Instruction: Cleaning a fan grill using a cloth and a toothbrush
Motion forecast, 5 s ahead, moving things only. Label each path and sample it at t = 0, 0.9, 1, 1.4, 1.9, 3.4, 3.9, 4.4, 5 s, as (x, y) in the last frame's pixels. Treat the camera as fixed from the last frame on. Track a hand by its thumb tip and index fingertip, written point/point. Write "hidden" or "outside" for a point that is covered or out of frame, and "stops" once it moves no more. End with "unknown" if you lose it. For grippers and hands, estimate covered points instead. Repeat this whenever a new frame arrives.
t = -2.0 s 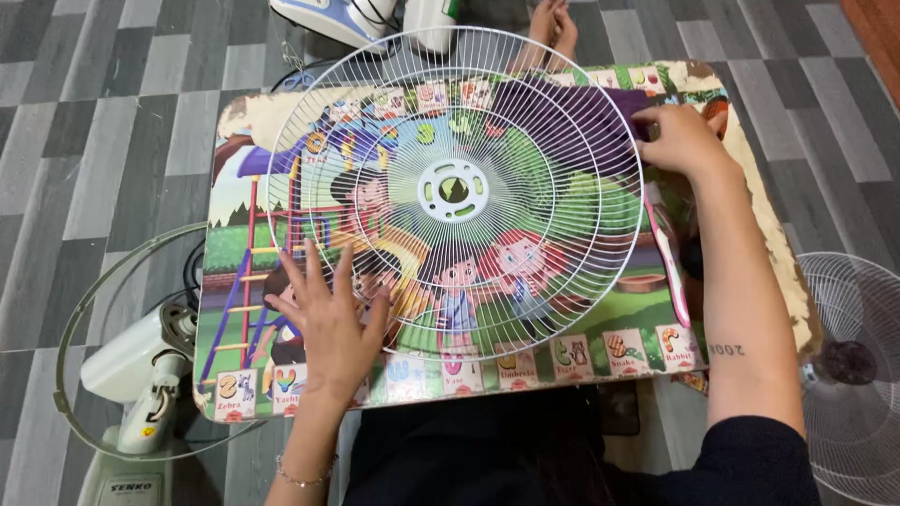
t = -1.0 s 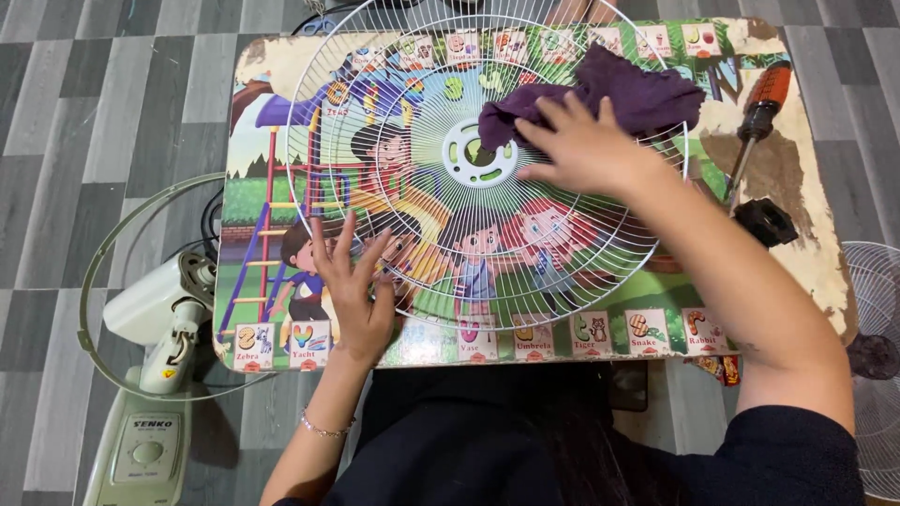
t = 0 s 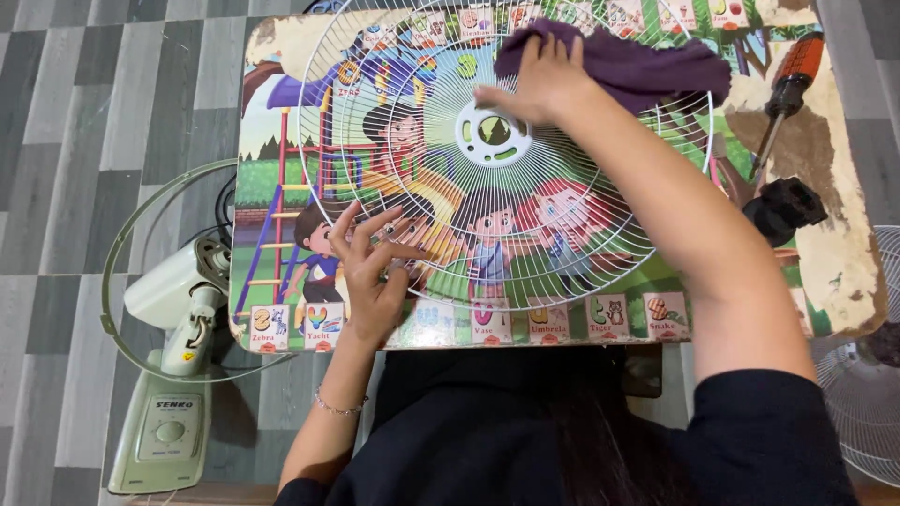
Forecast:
purple cloth: (615, 65) (573, 88) (581, 89) (548, 87) (516, 82) (478, 133) (489, 147) (500, 140) (501, 134)
right hand: (472, 95)/(533, 35) (419, 164)/(466, 130) (410, 130)/(478, 132) (406, 136)/(450, 76) (386, 154)/(423, 72) (436, 272)/(459, 202) (471, 258)/(505, 226) (500, 240)/(536, 221) (496, 269)/(524, 227)

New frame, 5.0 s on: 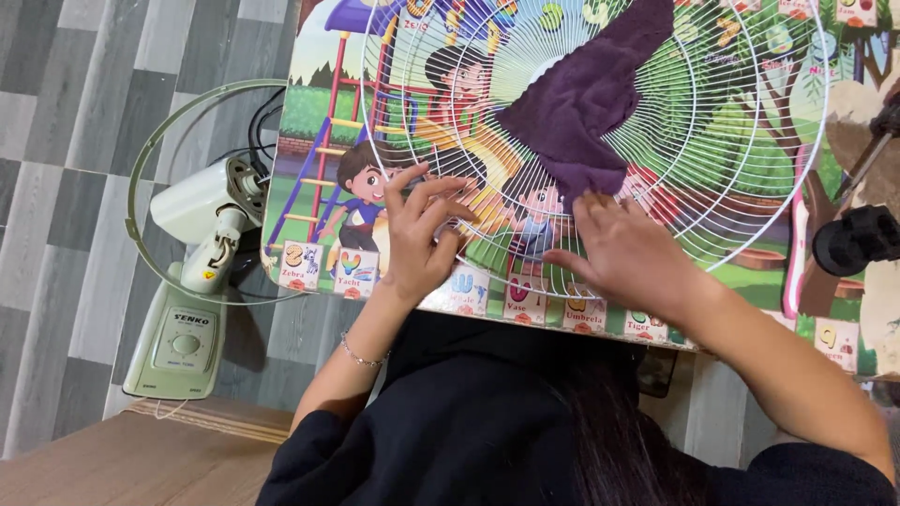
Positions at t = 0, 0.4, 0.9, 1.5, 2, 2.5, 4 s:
white wire fan grill: (570, 96) (572, 93) (569, 92) (578, 98) (576, 97) (581, 99) (598, 100)
purple cloth: (581, 101) (587, 87) (601, 93) (619, 103) (647, 87) (651, 93) (660, 135)
left hand: (449, 230)/(474, 222) (451, 226)/(469, 220) (452, 226)/(461, 229) (449, 221)/(457, 224) (454, 223)/(462, 221) (579, 303)/(579, 279) (561, 309)/(567, 298)
right hand: (547, 251)/(582, 209) (557, 237)/(603, 171) (547, 234)/(617, 170) (579, 225)/(664, 240) (640, 177)/(706, 120) (667, 171)/(732, 114) (613, 283)/(622, 237)

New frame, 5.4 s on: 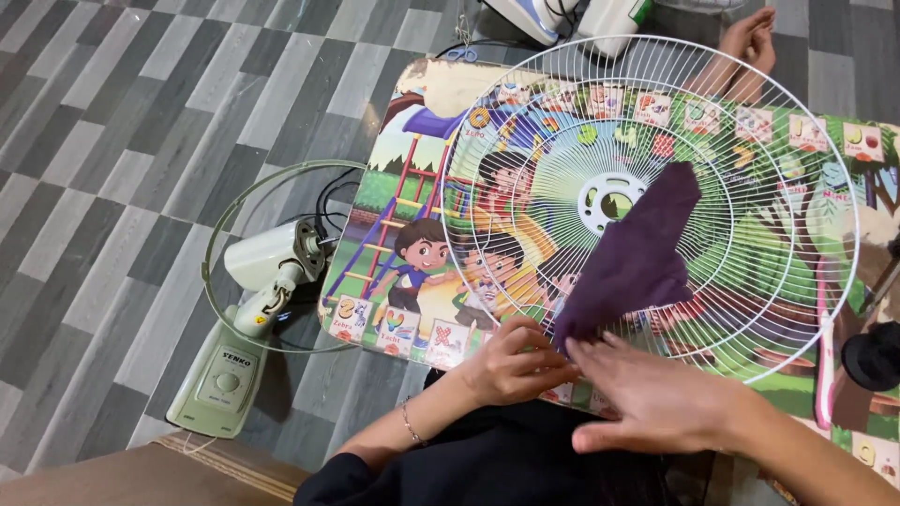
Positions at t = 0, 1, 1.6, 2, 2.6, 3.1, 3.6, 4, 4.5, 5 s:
white wire fan grill: (615, 205) (612, 202) (613, 199) (609, 200) (606, 197) (605, 192) (580, 181) (584, 178) (565, 177) (568, 184)
purple cloth: (636, 260) (635, 244) (631, 242) (617, 250) (623, 239) (621, 240) (604, 224) (615, 204) (587, 215) (575, 219)
left hand: (566, 377)/(577, 367) (573, 374)/(558, 371) (576, 377)/(555, 373) (566, 378)/(553, 367) (562, 352)/(546, 348) (527, 328)/(502, 318) (562, 339)/(543, 340) (488, 310)/(465, 294) (506, 328)/(485, 329) (514, 338)/(496, 335)
right hand: (576, 438)/(576, 347) (564, 332)/(572, 297) (584, 328)/(572, 290) (575, 355)/(556, 314) (576, 330)/(570, 292) (561, 332)/(565, 304) (564, 340)/(558, 325) (553, 286)/(570, 246) (524, 324)/(524, 281) (548, 334)/(550, 288)

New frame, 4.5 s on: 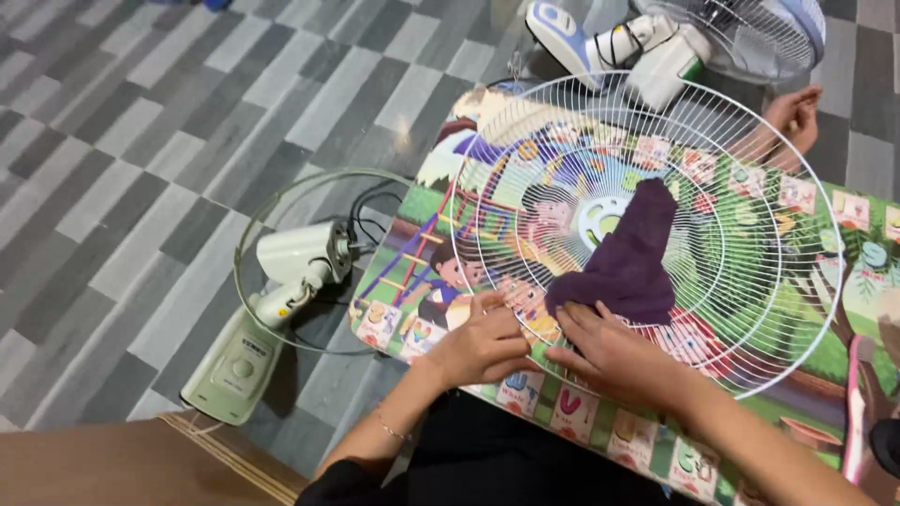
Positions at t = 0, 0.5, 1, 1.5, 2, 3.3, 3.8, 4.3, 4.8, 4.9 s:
white wire fan grill: (612, 224) (613, 231) (615, 238) (608, 230) (611, 231) (578, 234) (585, 234) (600, 231) (604, 223) (600, 223)
purple cloth: (627, 263) (613, 267) (597, 258) (591, 252) (586, 249) (570, 244) (565, 243) (569, 252) (562, 205) (556, 183)
left hand: (536, 360)/(516, 358) (542, 371)/(525, 366) (562, 381)/(541, 377) (579, 386)/(559, 386) (518, 353)/(499, 320) (561, 366)/(531, 354) (563, 368)/(543, 356) (562, 363)/(548, 342) (595, 377)/(557, 375) (605, 383)/(568, 382)
right hand: (553, 360)/(556, 319) (574, 374)/(579, 330) (551, 348)/(566, 306) (538, 339)/(540, 318) (533, 335)/(552, 300) (587, 349)/(576, 324) (548, 321)/(530, 286) (583, 359)/(566, 330) (486, 255)/(496, 214) (478, 208)/(494, 178)

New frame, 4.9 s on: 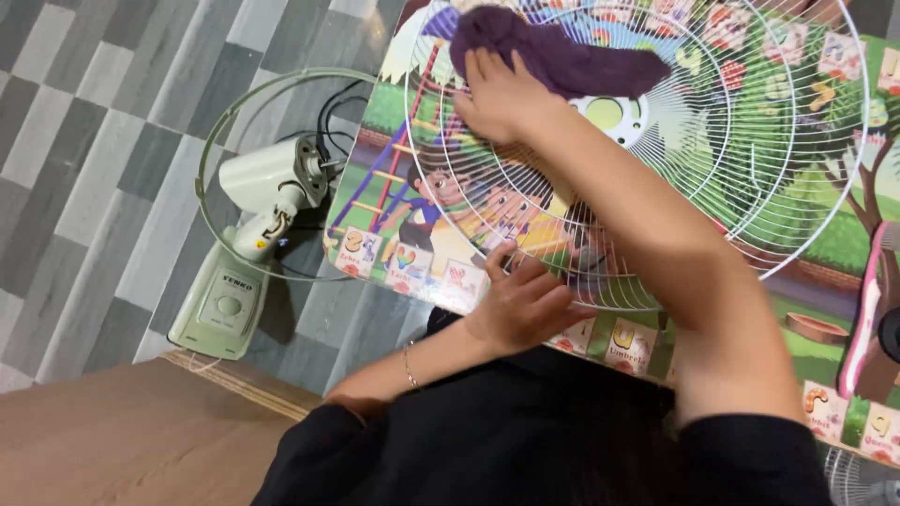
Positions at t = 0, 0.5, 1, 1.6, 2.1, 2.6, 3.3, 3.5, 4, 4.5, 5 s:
white wire fan grill: (603, 112) (617, 129) (585, 119) (603, 128) (636, 108) (669, 149) (673, 134) (660, 123) (679, 138) stops
purple cloth: (548, 56) (540, 107) (503, 114) (499, 69) (526, 60) outside outside outside (580, 33) (547, 103) (553, 93)
left hand: (599, 307)/(558, 306) (492, 250)/(482, 239) (558, 283)/(540, 288) (537, 295)/(552, 289) (589, 271)/(568, 269) (596, 318)/(575, 285) (635, 317)/(612, 306) (632, 327)/(615, 293) (549, 272)/(529, 263) (546, 278)/(515, 241) (552, 290)/(520, 252)
right hand: (451, 98)/(471, 55) (501, 239)/(503, 209) (445, 184)/(468, 166) (446, 174)/(474, 119) (491, 136)/(539, 124) (598, 56)/(654, 45) (576, 42)/(635, 27) (611, 23)/(661, 44) (545, 105)/(575, 71) (543, 241)/(534, 207) (566, 181)/(553, 170)

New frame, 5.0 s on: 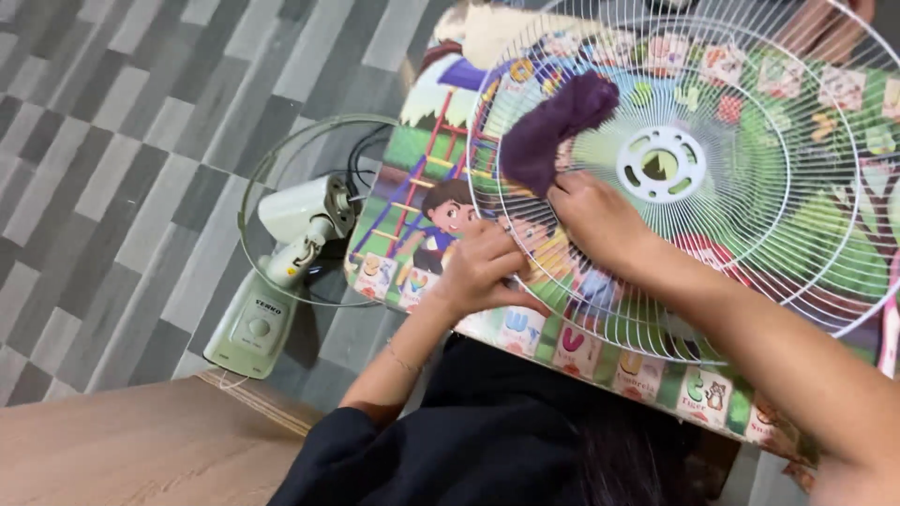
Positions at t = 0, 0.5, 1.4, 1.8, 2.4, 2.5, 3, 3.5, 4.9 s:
white wire fan grill: (660, 164) (662, 160) (660, 163) (657, 157) (652, 148) (652, 147) (650, 154) (658, 152) (680, 147)
purple cloth: (551, 126) (573, 174) (580, 194) (573, 190) (579, 181) (581, 189) (593, 213) (600, 205) (649, 179)
left hand: (551, 314)/(519, 277) (547, 306)/(518, 275) (549, 308)/(516, 276) (549, 303)/(515, 273) (544, 299)/(512, 268) (543, 299)/(513, 267) (542, 297)/(511, 263) (538, 294)/(509, 260) (629, 346)/(648, 314)
right hand: (568, 208)/(554, 198) (557, 335)/(544, 286) (607, 378)/(599, 305) (589, 338)/(571, 301) (584, 362)/(585, 306) (600, 353)/(601, 311) (642, 366)/(634, 313) (629, 387)/(609, 318) (708, 302)/(691, 277)

